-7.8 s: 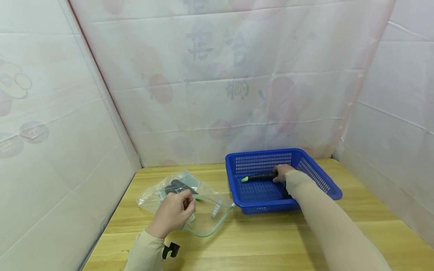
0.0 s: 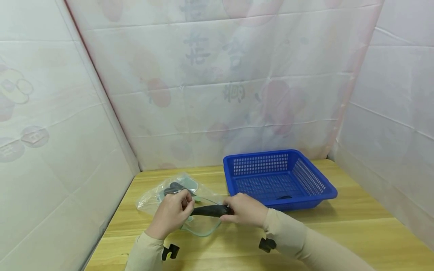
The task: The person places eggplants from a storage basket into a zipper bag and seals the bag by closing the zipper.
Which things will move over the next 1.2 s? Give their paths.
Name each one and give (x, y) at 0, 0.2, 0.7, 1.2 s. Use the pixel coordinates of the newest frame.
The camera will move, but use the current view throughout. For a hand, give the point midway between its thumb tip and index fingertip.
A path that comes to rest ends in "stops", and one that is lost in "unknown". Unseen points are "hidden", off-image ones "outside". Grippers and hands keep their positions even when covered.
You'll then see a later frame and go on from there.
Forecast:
dark eggplant with green stem: (209, 211) (206, 211) (198, 214) (193, 213)
right hand: (228, 219) (224, 220) (215, 223) (204, 220)

